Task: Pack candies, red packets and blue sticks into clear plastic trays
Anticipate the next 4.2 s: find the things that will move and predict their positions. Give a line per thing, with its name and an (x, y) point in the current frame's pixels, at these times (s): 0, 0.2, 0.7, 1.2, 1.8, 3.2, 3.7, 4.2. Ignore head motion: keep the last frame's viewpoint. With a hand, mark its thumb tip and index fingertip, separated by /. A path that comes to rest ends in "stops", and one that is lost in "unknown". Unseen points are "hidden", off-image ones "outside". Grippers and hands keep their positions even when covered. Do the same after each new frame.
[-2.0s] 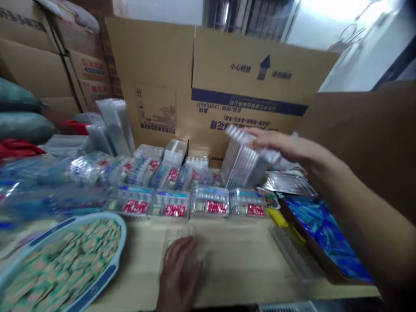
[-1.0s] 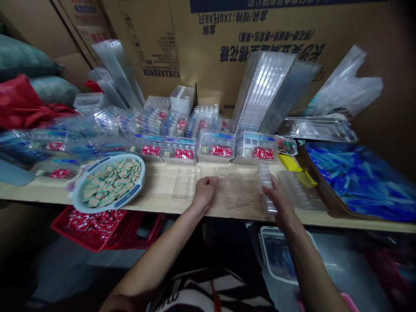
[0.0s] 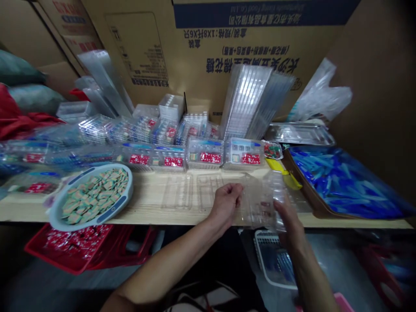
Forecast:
small stack of clear plastic trays: (265, 202) (274, 201) (243, 196) (240, 203) (284, 199) hidden hidden hidden
clear plastic tray: (177, 192) (177, 192) (177, 192) (177, 192) (177, 192) (150, 192) (159, 192) (159, 199)
clear plastic tray: (209, 192) (209, 192) (194, 192) (191, 195) stops
clear plastic tray: (255, 201) (245, 195) (221, 192) (221, 192) (221, 192) (221, 192) (221, 192) (218, 199)
clear plastic tray: hidden hidden hidden hidden (262, 195) (241, 194) (246, 197) (246, 201)
left hand: (246, 183)/(243, 194) (241, 189)/(237, 178) (219, 215)/(223, 202) (237, 195)/(234, 194) (251, 183)/(251, 189) (170, 213)/(170, 200) (186, 218)/(184, 195) (177, 219)/(184, 209)

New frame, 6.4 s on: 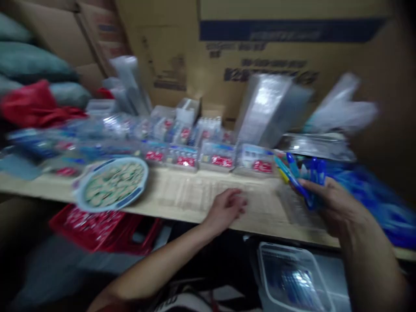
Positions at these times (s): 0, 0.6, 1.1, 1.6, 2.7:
blue and teal stick: (289, 176) (171, 195) (181, 194) stops
blue and teal stick: hidden (220, 191) (209, 196) (210, 196) (209, 190)
blue and teal stick: hidden (230, 205) (220, 209) (238, 210) (236, 202)
blue and teal stick: hidden (234, 202) (224, 207) (241, 208) (287, 209)
left hand: (241, 200)/(240, 194) (174, 189)/(172, 180) (203, 190)/(203, 188) (212, 189)/(211, 185) (241, 184)/(237, 181)
right hand: (290, 182)/(291, 185) (217, 200)/(221, 209) (208, 207)/(208, 211) (226, 205)/(226, 197) (282, 205)/(279, 203)

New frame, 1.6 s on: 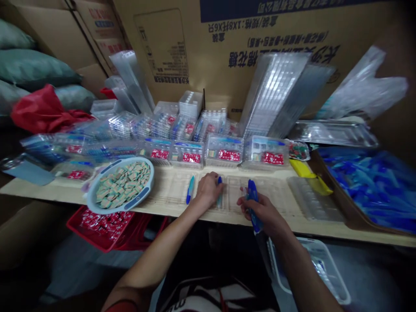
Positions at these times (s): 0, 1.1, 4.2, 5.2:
blue and teal stick: (252, 205) (247, 196) hidden hidden
blue and teal stick: (256, 203) (309, 203) hidden (282, 194)
red and white packet: hidden hidden (34, 232) (164, 167)
left hand: (223, 183)/(221, 179) (254, 177)/(248, 174) (44, 221)/(41, 219) (173, 166)/(171, 160)
right hand: (239, 200)/(238, 191) (302, 198)/(297, 196) (178, 224)/(175, 223) (181, 180)/(181, 178)

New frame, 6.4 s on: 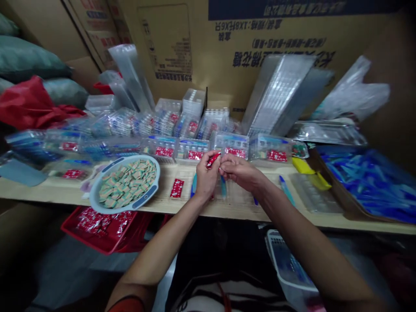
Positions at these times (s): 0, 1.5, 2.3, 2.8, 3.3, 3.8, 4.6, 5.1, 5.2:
red and white packet: (212, 160) (231, 183) (241, 197) stops
small green and beige candies: hidden hidden hidden hidden hidden (128, 172) (128, 173) (136, 176) (137, 176)
left hand: (218, 157)/(218, 152) (232, 180)/(236, 176) (212, 201)/(212, 185) (187, 205)/(184, 188) (126, 190)/(133, 184) (127, 170)/(127, 167) (126, 171)/(127, 168) (129, 185)/(131, 185) (126, 182)/(129, 182)
right hand: (219, 169)/(221, 165) (288, 193)/(288, 204) (273, 209)/(266, 194) (243, 204)/(236, 186) (203, 199)/(196, 192) (132, 172)/(130, 168) (134, 171)/(132, 171) unknown

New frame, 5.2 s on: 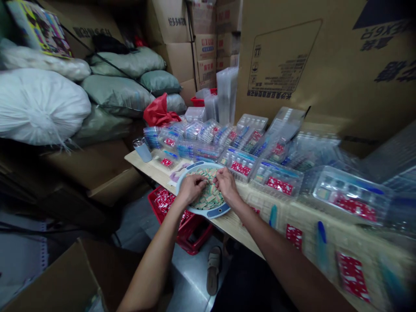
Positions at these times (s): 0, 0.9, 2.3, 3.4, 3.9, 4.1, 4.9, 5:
small green and beige candies: (214, 180) (209, 177) (210, 176) (260, 196) (260, 199) stops
left hand: (207, 183)/(209, 184) (209, 177)/(206, 174) (210, 180)/(210, 175) (252, 197)/(259, 199) (255, 196)/(262, 200) (255, 195)/(258, 199) stops
right hand: (216, 173)/(216, 174) (211, 178)/(211, 178) (213, 179)/(213, 177) (276, 254)/(255, 227) (275, 259)/(254, 228) (275, 260)/(254, 229) (272, 263)/(254, 230) (272, 263)/(254, 230)

